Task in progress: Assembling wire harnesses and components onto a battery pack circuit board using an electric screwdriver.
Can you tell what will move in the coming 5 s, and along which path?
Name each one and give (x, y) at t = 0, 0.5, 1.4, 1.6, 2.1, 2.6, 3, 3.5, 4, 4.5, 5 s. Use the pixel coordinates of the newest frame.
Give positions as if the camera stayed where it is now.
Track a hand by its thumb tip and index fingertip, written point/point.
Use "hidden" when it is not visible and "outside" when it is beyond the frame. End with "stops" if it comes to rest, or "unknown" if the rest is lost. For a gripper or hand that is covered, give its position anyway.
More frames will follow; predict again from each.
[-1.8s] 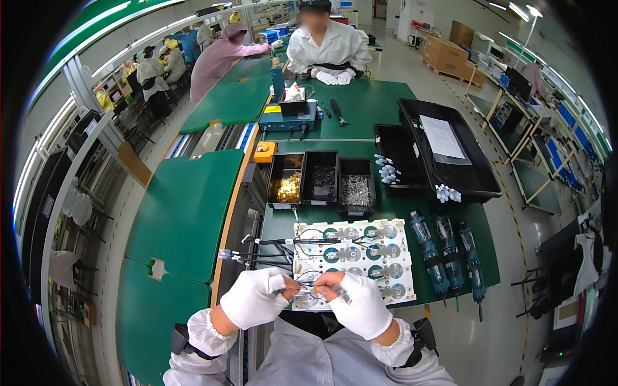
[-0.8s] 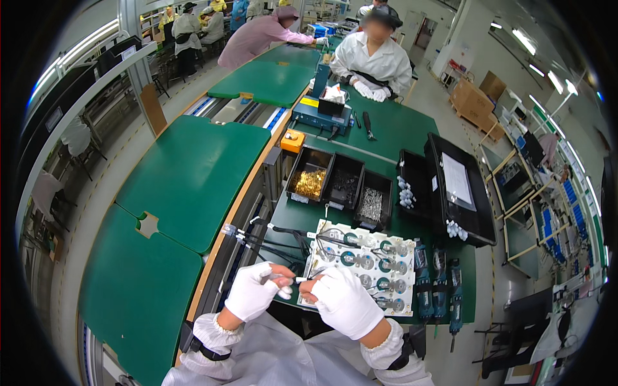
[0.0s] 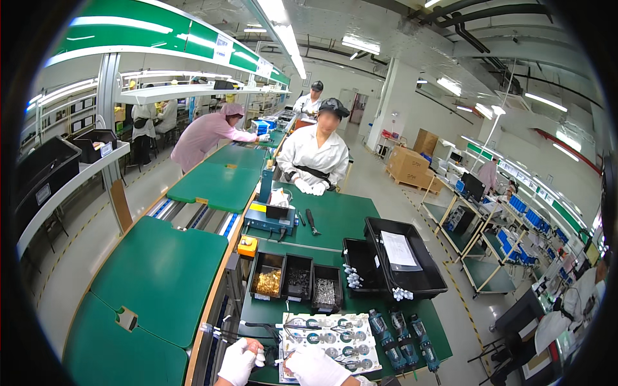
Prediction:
left hand: (256, 343)/(260, 348) (263, 342)/(269, 345) (266, 349)/(273, 345) (269, 350)/(275, 347) (271, 350)/(276, 345) (283, 352)/(282, 349) (288, 355)/(287, 357) (274, 358)/(267, 351) (290, 352)/(287, 351) (287, 361)/(280, 355) (261, 327)/(256, 322)
right hand: (288, 366)/(291, 364) (289, 364)/(289, 360) (291, 349)/(287, 345) (289, 348)/(289, 345) (298, 353)/(298, 345) (299, 362)/(300, 354) (302, 362)/(302, 357) (306, 353)/(305, 345) (294, 351)/(294, 342) (296, 353)/(293, 351) (295, 357)/(289, 353)

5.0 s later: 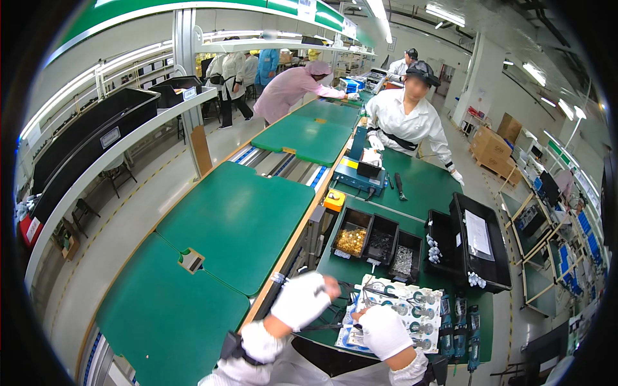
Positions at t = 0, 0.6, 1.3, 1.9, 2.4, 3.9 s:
black wire harness with white label: (328, 326) (329, 334) (333, 333) (333, 340) (329, 338) hidden
left hand: (337, 288)/(333, 282) (345, 210)/(345, 202) (333, 209)/(338, 200) (333, 203)/(336, 203) (381, 279)/(378, 276) (361, 237)/(359, 237)
right hand: (360, 325)/(356, 320) (362, 317)/(371, 319) (360, 323)/(365, 321) (363, 323)/(364, 319) (360, 321)/(364, 320) (363, 301)/(364, 300)

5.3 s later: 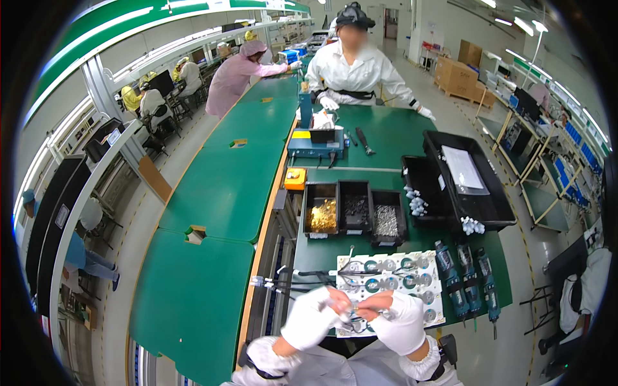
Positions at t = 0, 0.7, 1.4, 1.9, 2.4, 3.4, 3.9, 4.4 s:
left hand: (346, 298)/(346, 299) (360, 322)/(364, 319) (347, 318)/(356, 312) (353, 289)/(359, 281) (354, 288)/(356, 283) (324, 217)/(324, 214) (331, 211)/(331, 211) (330, 215)/(331, 213)
right hand: (363, 310)/(367, 304) (369, 325)/(373, 320) (370, 321)/(358, 316) (377, 285)/(377, 281) (365, 283)/(368, 277) (349, 292)/(345, 288) (345, 282)/(350, 279) (340, 287)/(347, 281)

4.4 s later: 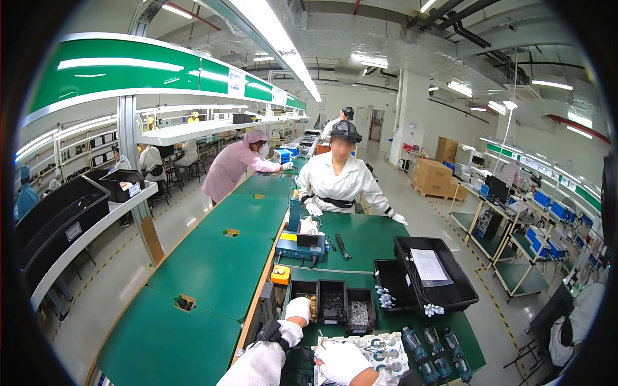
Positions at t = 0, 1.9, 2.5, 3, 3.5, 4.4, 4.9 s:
black wire harness with white label: (305, 349) (311, 355) (317, 352) (312, 352) (311, 351) (314, 347) (316, 347)
left hand: (308, 306)/(308, 305) (315, 349)/(310, 348) (315, 344)/(313, 344) (318, 346)/(315, 344) (315, 342)/(312, 341) (314, 332)/(316, 336) (314, 336)/(307, 332)
right hand: (318, 359)/(323, 356) (322, 347)/(322, 344) (323, 342)/(326, 340) (323, 342)/(325, 340) (323, 344)/(320, 339) (323, 333)/(321, 330) (325, 332)/(327, 328)

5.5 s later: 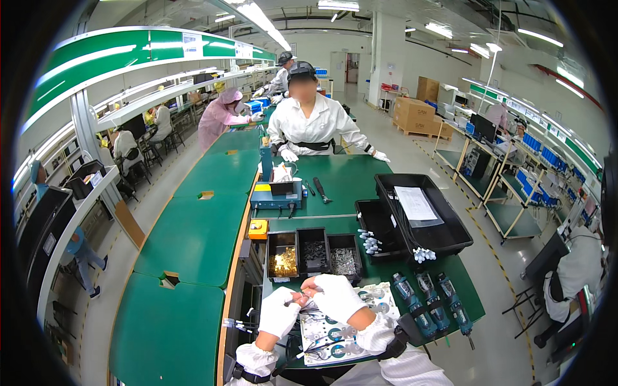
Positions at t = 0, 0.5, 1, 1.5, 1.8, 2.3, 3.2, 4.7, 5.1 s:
teal and black electric screwdriver: (455, 303) (455, 303) (455, 303) (455, 303) (455, 303) (455, 303) (504, 279) (284, 264) (311, 268)
black wire harness with white label: (298, 310) (299, 313) (289, 325) (289, 318) (286, 320) (281, 319) (272, 318) stops
left hand: (305, 300)/(298, 298) (303, 306)/(299, 301) (290, 318)/(290, 315) (290, 315)/(290, 312) (287, 316)/(287, 313) (299, 323)/(297, 313) (318, 330)/(310, 313) (325, 341)/(313, 321) (335, 338)/(313, 320)
right hand: (308, 291)/(305, 286) (300, 297)/(299, 293) (300, 315)/(303, 314) (298, 309)/(300, 305) (290, 307)/(292, 304) (366, 284)/(367, 281) (513, 274)/(504, 268) (303, 277)/(309, 246) (307, 292)/(316, 271)

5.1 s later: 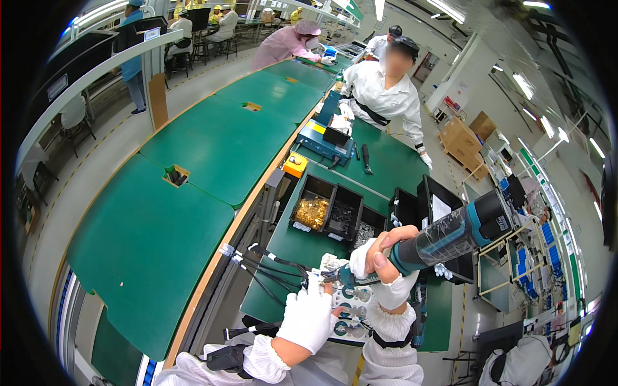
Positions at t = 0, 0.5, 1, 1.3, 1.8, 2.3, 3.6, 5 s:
teal and black electric screwdriver: (439, 241) (426, 234) (451, 227) (451, 265) (441, 270) (429, 268) (502, 286) (439, 323)
left hand: (338, 311)/(326, 284) (338, 309)/(326, 291) (330, 316)/(324, 297) (317, 329)/(319, 312) (324, 330)/(323, 308) (326, 327)/(323, 308) (303, 266)/(298, 256) (348, 213)/(347, 211)
right hand: (369, 257)/(388, 240) (353, 256)/(368, 247) (380, 255)/(397, 225) (376, 286)/(398, 264) (360, 289)/(382, 271) (351, 297)/(370, 272) (468, 310)/(487, 286) (346, 245)/(346, 242)

